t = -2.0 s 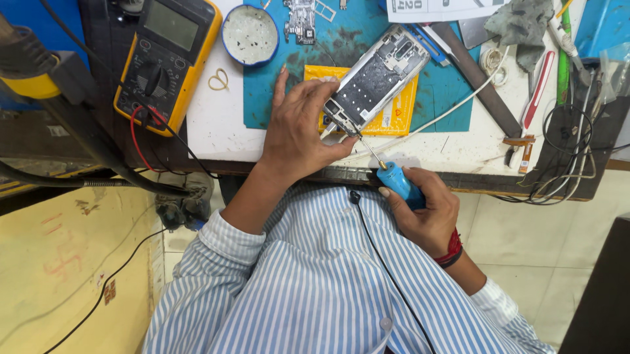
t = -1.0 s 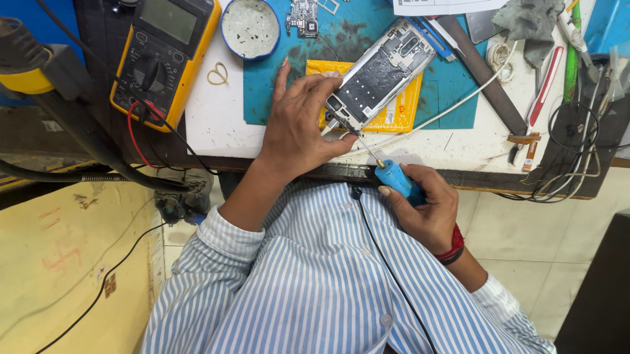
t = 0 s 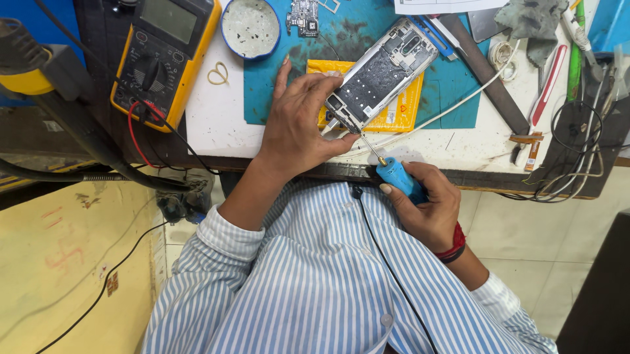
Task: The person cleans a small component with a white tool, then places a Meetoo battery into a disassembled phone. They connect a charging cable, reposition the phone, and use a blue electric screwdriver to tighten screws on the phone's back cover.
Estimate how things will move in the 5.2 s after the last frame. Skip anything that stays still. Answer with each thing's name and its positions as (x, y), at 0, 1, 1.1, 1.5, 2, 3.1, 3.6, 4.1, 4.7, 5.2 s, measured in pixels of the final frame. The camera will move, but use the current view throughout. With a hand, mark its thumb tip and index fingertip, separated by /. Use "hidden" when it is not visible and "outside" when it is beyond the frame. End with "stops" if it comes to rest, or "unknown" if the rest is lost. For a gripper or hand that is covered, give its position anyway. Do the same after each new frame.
blue electric screwdriver: (396, 176) (393, 175) (392, 174) (391, 174) (393, 176) (392, 172) (393, 171) (391, 172) (388, 177) (375, 152)
left hand: (355, 138)/(338, 79) (354, 138)/(339, 81) (354, 138)/(339, 80) (354, 138)/(340, 82) (353, 138)/(340, 82) (353, 135)/(338, 79) (353, 135)/(339, 80) (353, 136)/(339, 79) (351, 134)/(338, 77) (368, 171)/(351, 111)
right hand: (385, 187)/(405, 168) (384, 186)/(397, 165) (382, 185)/(397, 164) (380, 185)/(396, 164) (381, 187)/(400, 167) (380, 181)/(398, 161) (380, 180)/(400, 160) (379, 181)/(399, 160) (376, 185)/(395, 165) (384, 178)/(395, 142)

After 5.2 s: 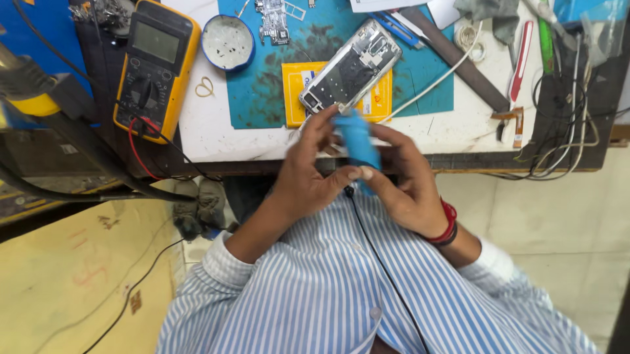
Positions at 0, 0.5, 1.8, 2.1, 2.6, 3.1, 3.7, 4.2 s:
blue electric screwdriver: (358, 146) (309, 161) (342, 162) (341, 161) (339, 158) (346, 163) (342, 163) (328, 207)
blue tweezers: (402, 29) (393, 25) outside (463, 50) (434, 58) (391, 139) (433, 63) (494, 10)
left hand: (353, 164)/(330, 109) (326, 159)/(322, 131) (359, 179)/(352, 139) (360, 177)/(352, 139) (356, 170)/(348, 132) (357, 174)/(345, 141) (352, 173)/(342, 140) (333, 226)/(337, 187)
right hand: (370, 169)/(377, 134) (406, 44)/(411, 42) (500, 24)/(508, 21) (475, 42)/(481, 36) (437, 90)/(428, 72) (436, 110)/(434, 80) (435, 78)/(434, 64) (381, 214)/(393, 205)

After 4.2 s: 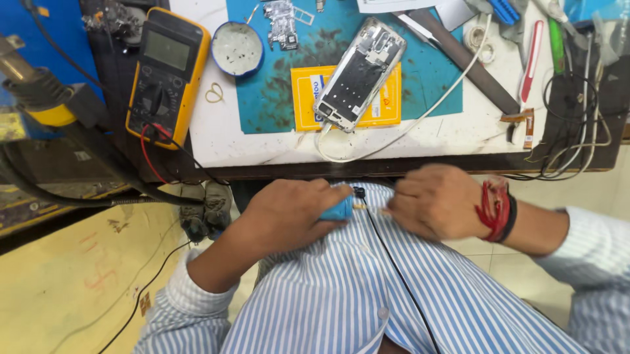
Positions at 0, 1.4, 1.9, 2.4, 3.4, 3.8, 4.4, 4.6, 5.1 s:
blue electric screwdriver: (337, 209) (348, 236) (342, 229) (351, 237) (414, 157) (410, 172) stops
left hand: (342, 228)/(345, 189) (340, 255)/(358, 222) (340, 246)/(353, 214) (340, 252)/(358, 219) (355, 155)/(339, 103) (350, 140)/(322, 89) stops
right hand: (390, 216)/(402, 207) (414, 256)/(424, 252) (420, 244)/(424, 237) (439, 255)/(452, 252) (403, 170)/(418, 141) (395, 185)/(416, 158) stops

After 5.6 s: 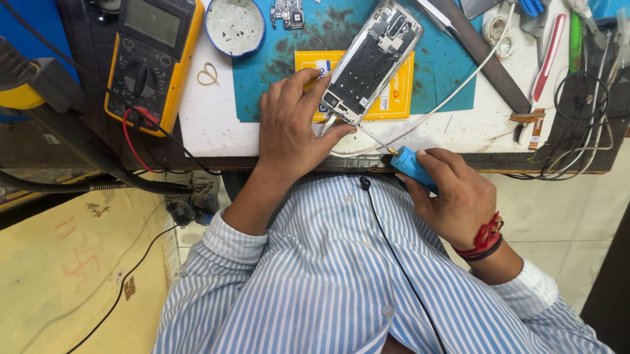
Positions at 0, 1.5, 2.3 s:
blue electric screwdriver: (413, 167) (418, 164) (423, 152)
right hand: (405, 178)/(420, 154) (413, 176)/(422, 150) (420, 165)/(425, 138)

